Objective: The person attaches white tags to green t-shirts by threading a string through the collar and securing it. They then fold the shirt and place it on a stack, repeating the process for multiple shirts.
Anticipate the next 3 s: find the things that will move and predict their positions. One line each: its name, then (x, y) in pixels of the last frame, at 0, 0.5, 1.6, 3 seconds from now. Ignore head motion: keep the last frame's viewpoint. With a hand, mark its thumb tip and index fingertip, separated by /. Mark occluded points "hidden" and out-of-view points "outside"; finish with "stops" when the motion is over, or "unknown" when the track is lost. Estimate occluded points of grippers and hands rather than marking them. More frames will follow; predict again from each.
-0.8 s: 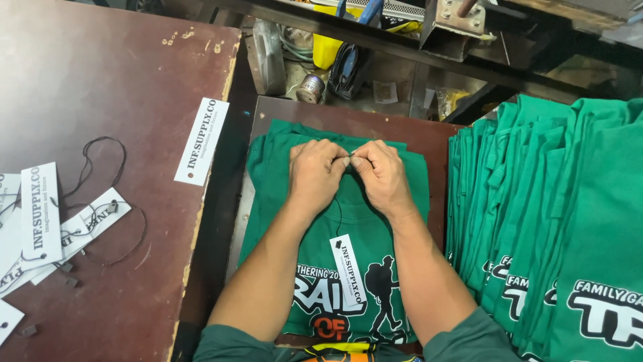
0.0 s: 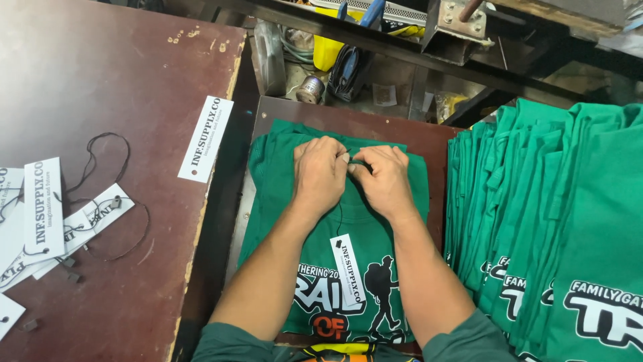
left hand: (345, 157)/(340, 160) (341, 150)/(340, 152) (336, 151)/(335, 158) (332, 159)/(336, 165)

